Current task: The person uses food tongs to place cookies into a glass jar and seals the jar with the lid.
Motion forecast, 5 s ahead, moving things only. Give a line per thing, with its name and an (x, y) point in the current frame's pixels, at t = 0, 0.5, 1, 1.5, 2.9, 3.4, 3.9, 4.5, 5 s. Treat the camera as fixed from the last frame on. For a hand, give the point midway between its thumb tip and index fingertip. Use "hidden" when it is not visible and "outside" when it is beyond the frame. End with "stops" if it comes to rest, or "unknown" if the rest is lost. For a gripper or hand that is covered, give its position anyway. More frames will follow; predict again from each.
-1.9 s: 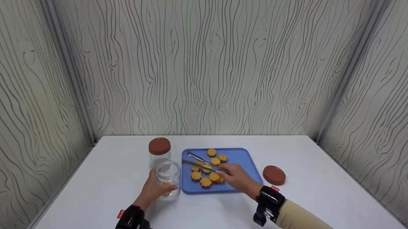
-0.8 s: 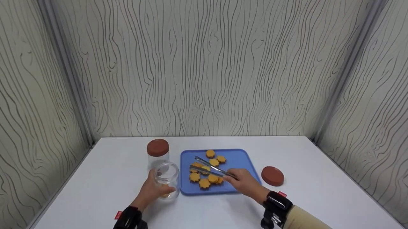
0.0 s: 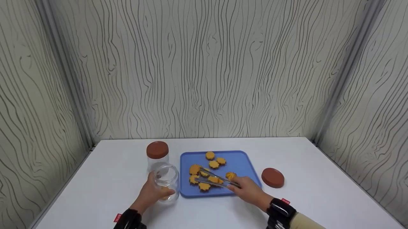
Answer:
yellow flower-shaped cookie: (204, 186) (204, 186) (204, 186) (204, 186) (202, 185) (202, 184) (202, 182) (204, 174) (203, 171)

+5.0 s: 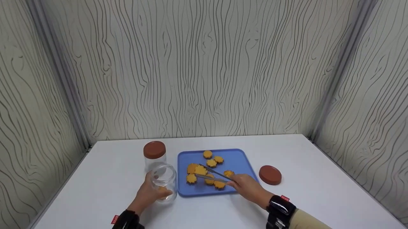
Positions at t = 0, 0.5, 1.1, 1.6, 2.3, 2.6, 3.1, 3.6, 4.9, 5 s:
metal food tongs: (216, 176) (214, 175) (210, 168) (205, 166) (193, 167) (188, 168) (184, 169) stops
yellow flower-shaped cookie: (200, 170) (198, 169) (195, 161) (190, 160) (178, 162) (173, 164) (167, 165) (165, 167) (168, 188) (168, 188)
right hand: (234, 190) (231, 189) (228, 182) (223, 179) (213, 182) (209, 183) (205, 184) (201, 185) stops

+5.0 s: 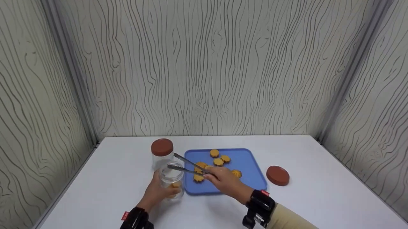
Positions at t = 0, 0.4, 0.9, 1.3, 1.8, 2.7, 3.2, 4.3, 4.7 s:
metal food tongs: (190, 167) (199, 166) (208, 168) (213, 168) (219, 169) (227, 173) (229, 173) (239, 179) (240, 181)
right hand: (209, 182) (217, 182) (225, 183) (230, 185) (233, 183) (241, 185) (244, 185) (253, 194) (255, 196)

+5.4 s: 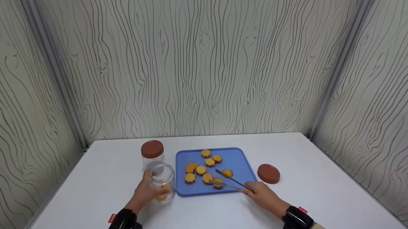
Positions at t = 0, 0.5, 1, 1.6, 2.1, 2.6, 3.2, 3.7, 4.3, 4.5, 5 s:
metal food tongs: (231, 182) (232, 183) (231, 187) (231, 185) (230, 181) (228, 177) (225, 173) (224, 170) (222, 168) (220, 168) (213, 167)
yellow flower-shaped cookie: (218, 183) (218, 183) (217, 183) (216, 184) (216, 180) (212, 174) (209, 170) (209, 167) (207, 165) (205, 164) (196, 164)
right hand: (247, 197) (248, 198) (248, 200) (247, 197) (247, 194) (245, 190) (241, 186) (241, 183) (239, 182) (238, 183) (229, 181)

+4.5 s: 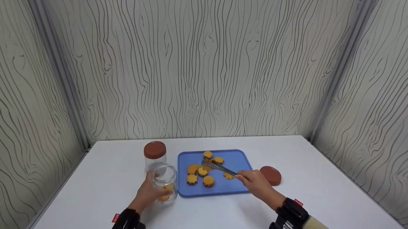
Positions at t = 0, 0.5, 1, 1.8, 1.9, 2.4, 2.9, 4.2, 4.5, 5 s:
metal food tongs: (222, 169) (215, 168) (207, 168) (193, 168) (192, 168) (187, 169) (182, 170) (202, 170) (209, 170) (217, 172)
yellow flower-shaped cookie: (207, 165) (199, 165) (193, 165) (177, 166) (177, 166) (172, 167) (166, 168) hidden hidden hidden
right hand: (240, 184) (231, 182) (226, 183) (213, 183) (212, 182) (208, 184) (202, 185) (218, 185) (225, 186) (232, 187)

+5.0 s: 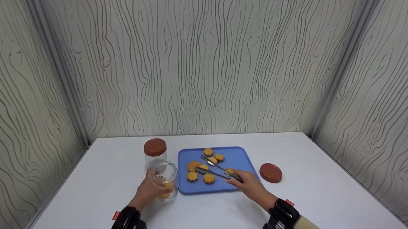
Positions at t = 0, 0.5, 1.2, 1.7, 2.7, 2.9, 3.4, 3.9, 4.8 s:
metal food tongs: (217, 170) (222, 173) (227, 177) (226, 179) (226, 184) (226, 183) (226, 183) (230, 178) (230, 172)
yellow flower-shaped cookie: (208, 179) (208, 179) (208, 179) (208, 179) (209, 178) (209, 177) (209, 177) (213, 170) (214, 165)
right hand: (232, 184) (237, 187) (241, 192) (240, 193) (239, 197) (239, 196) (240, 196) (244, 191) (245, 187)

